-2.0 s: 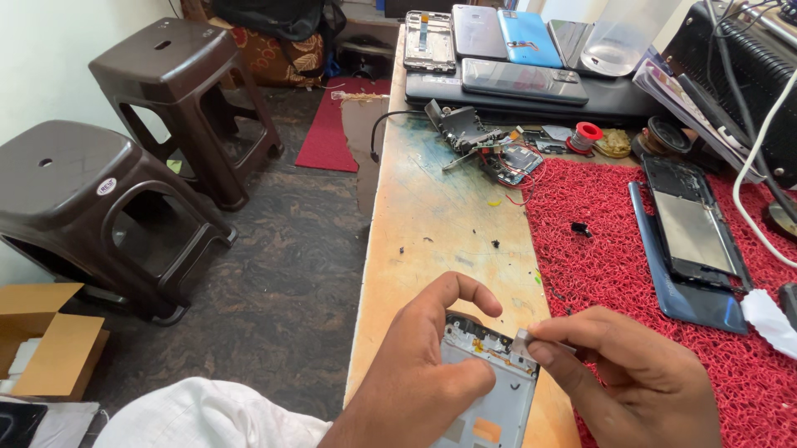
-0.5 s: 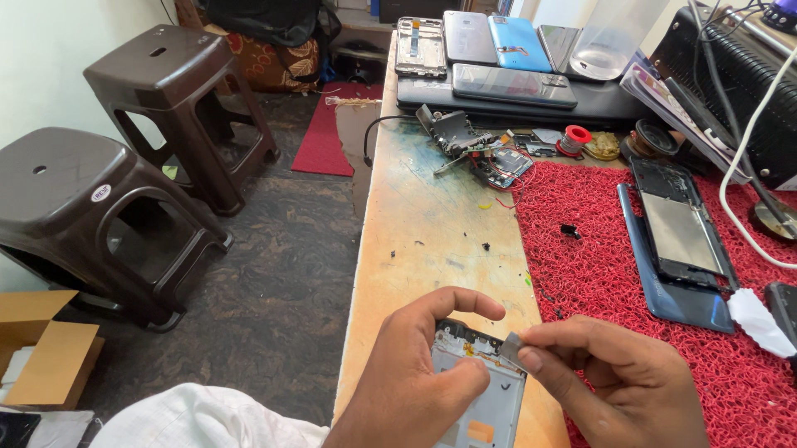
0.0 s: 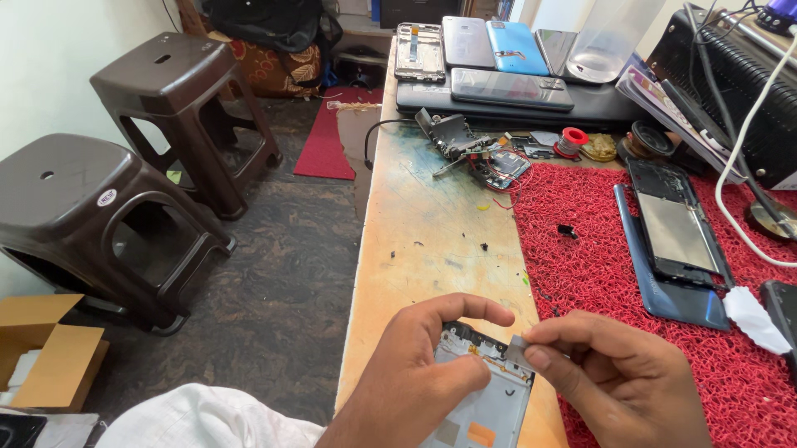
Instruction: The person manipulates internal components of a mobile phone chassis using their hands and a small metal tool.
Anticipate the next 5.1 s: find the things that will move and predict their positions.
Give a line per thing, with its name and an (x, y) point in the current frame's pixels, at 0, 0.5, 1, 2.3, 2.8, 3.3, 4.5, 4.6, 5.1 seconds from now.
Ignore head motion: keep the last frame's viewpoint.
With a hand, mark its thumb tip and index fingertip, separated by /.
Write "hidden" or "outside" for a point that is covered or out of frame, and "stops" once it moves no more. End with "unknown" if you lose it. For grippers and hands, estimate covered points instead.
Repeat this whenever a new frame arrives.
silver phone chassis: (476, 408) (474, 409) (474, 403) (475, 426) (469, 416) (464, 407) stops
small metal blade: (519, 351) (513, 351) (514, 345) (512, 367) (511, 353) (500, 344) stops
left hand: (478, 375)/(505, 328) (478, 376)/(505, 325) (474, 363)/(501, 319) (471, 393)/(520, 349) (471, 383)/(508, 329) (468, 364)/(494, 316) (474, 337)/(486, 318) (476, 339)/(486, 319) (480, 345)/(488, 310)
right hand: (540, 361)/(540, 340) (530, 364)/(530, 343) (531, 352)/(534, 333) (533, 377)/(529, 356) (523, 363)/(526, 341) (509, 356)/(510, 336) (511, 345)/(511, 325) (507, 339)/(510, 321) (513, 349)/(509, 332)

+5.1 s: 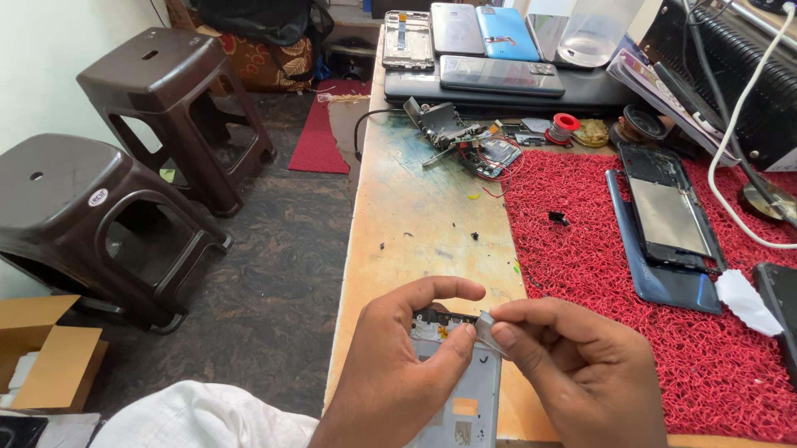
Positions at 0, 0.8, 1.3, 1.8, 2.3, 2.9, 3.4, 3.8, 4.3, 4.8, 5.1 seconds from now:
small metal blade: (489, 327) (489, 327) (488, 313) (484, 313) (482, 314) (478, 322) (481, 323) (505, 318) (489, 321) (486, 319) (486, 326)
left hand: (471, 332)/(479, 297) (459, 328)/(472, 313) (456, 321)/(464, 306) (455, 319)/(463, 305) (459, 321)/(462, 305) (463, 325)/(465, 310) (461, 324)/(467, 306) (459, 323)/(468, 306) (464, 326)/(469, 311) (467, 329)/(466, 313) (470, 332)/(468, 318)
right hand: (506, 336)/(502, 319) (507, 332)/(504, 314) (499, 324)/(504, 301) (495, 325)/(500, 301) (491, 325)/(496, 304) (489, 338)/(497, 317) (495, 332)/(503, 315) (517, 327)/(525, 297) (497, 335)/(507, 312) (494, 332)/(504, 308) (497, 339)/(505, 319)

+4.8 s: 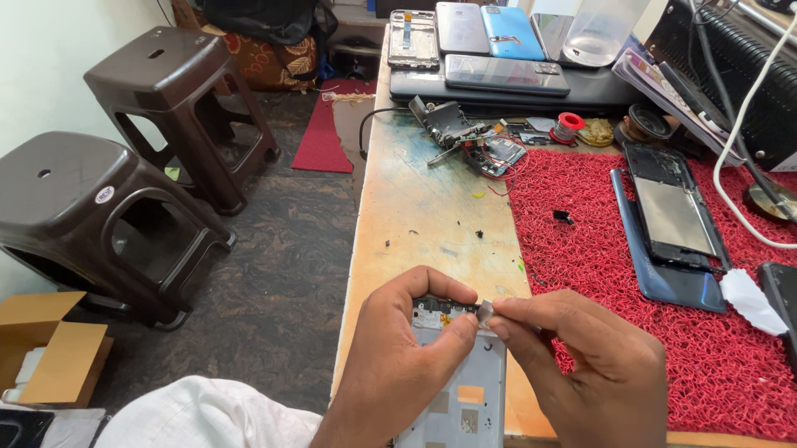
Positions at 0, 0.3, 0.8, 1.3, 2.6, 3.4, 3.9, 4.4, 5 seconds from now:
small metal blade: (487, 314) (487, 320) (495, 331) (498, 322) (496, 322) (494, 326) (495, 324) (488, 327) (498, 320)
left hand: (468, 323)/(467, 308) (471, 327)/(469, 313) (478, 340)/(476, 324) (473, 329)/(479, 315) (467, 328)/(476, 315) (467, 327)/(478, 317) (468, 328)/(477, 316) (467, 331)/(476, 318) (468, 324)/(475, 314)
right hand: (495, 326)/(505, 303) (498, 333)/(506, 314) (509, 340)/(507, 321) (512, 329)/(513, 309) (505, 333)/(513, 312) (504, 336)/(517, 320) (507, 333)/(517, 320) (498, 339)/(505, 322) (507, 335)/(515, 311)

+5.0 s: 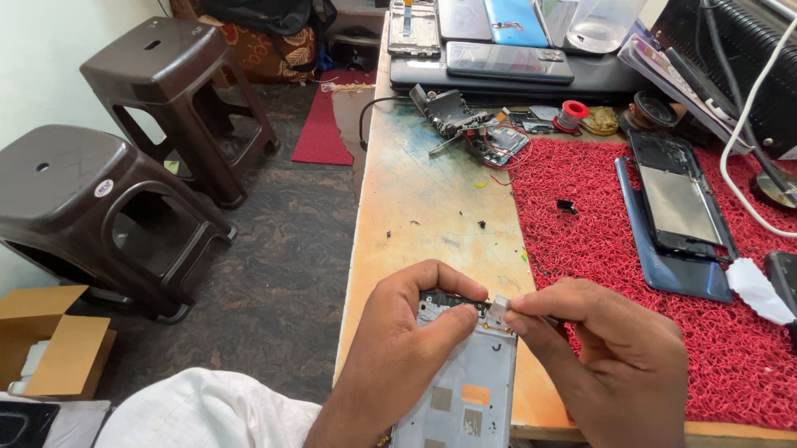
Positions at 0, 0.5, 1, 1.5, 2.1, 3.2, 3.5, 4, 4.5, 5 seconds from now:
left hand: (472, 314)/(479, 304) (471, 315)/(478, 306) (469, 316)/(479, 306) (473, 314)/(475, 303) (476, 308)/(476, 297) (464, 310)/(475, 295) (464, 308)/(476, 297) (463, 309)/(473, 295) (472, 306)/(475, 295) (469, 292)/(484, 299)
right hand: (512, 325)/(519, 301) (501, 327)/(514, 311) (505, 330)/(516, 313) (507, 328)/(510, 305) (513, 320)/(521, 280) (529, 308)/(536, 287) (518, 301)/(524, 279) (507, 310)/(514, 286) (514, 310)/(519, 294) (527, 301)/(534, 281)

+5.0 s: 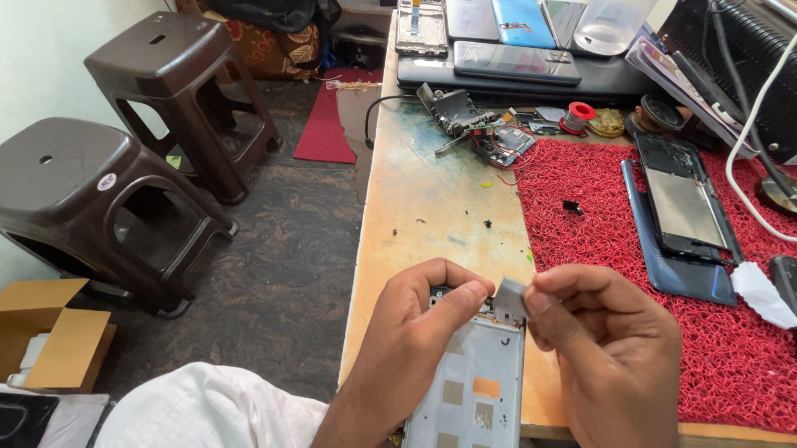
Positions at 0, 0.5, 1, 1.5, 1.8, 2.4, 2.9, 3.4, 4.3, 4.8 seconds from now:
small metal blade: (513, 299) (503, 304) (507, 311) (535, 286) (521, 286) (521, 287) (543, 272) (542, 271) (556, 304) (545, 306)
left hand: (478, 291)/(492, 298) (477, 310)/(482, 298) (485, 312)/(483, 301) (485, 282)/(488, 303) (487, 296)/(487, 298) (493, 298)/(488, 299) (483, 279)/(478, 287) (480, 270)/(466, 290) (462, 255)/(464, 272) (484, 262)/(467, 272)
right hand: (535, 301)/(543, 281) (515, 311)/(522, 288) (528, 320)/(532, 301) (563, 289)/(565, 270) (532, 295)/(542, 271) (530, 294)/(540, 274) (550, 281)/(559, 264) (549, 281)/(558, 263) (558, 318)/(561, 287) (548, 323)/(547, 294)

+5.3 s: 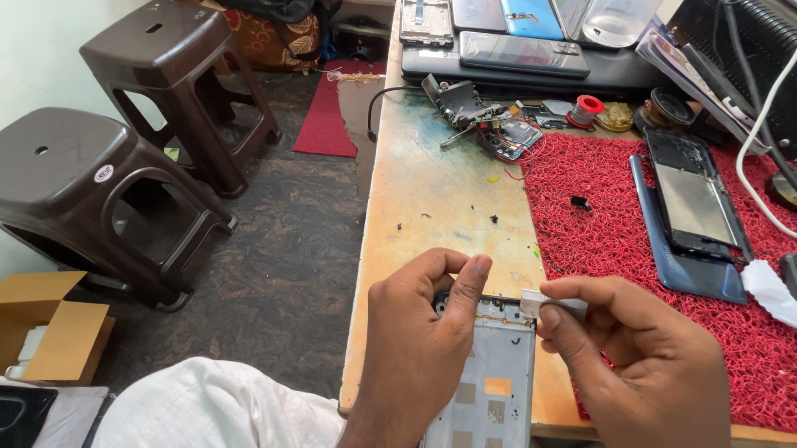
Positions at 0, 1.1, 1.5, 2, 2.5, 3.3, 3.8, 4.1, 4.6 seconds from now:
silver phone chassis: (483, 380) (469, 407) (475, 405) (473, 406) (466, 417) (467, 426) (470, 412) (470, 410) (467, 398)
small metal blade: (549, 306) (535, 342) (540, 335) (541, 335) (531, 352) (539, 366) (554, 342) (552, 340) (524, 331)
left hand: (485, 258)/(481, 283) (519, 307)/(503, 317) (513, 298)/(497, 316) (516, 301)/(496, 319) (521, 316)/(504, 335) (523, 330)/(498, 346) (507, 292)/(496, 320) (506, 292)/(495, 320) (496, 282)/(486, 309)
right hand: (545, 316)/(546, 290) (563, 353)/(558, 333) (559, 346)/(554, 322) (560, 349)/(557, 329) (558, 359)/(550, 343) (555, 367)/(542, 352) (567, 358)/(562, 327) (559, 357)/(555, 330) (542, 349)/(543, 322)

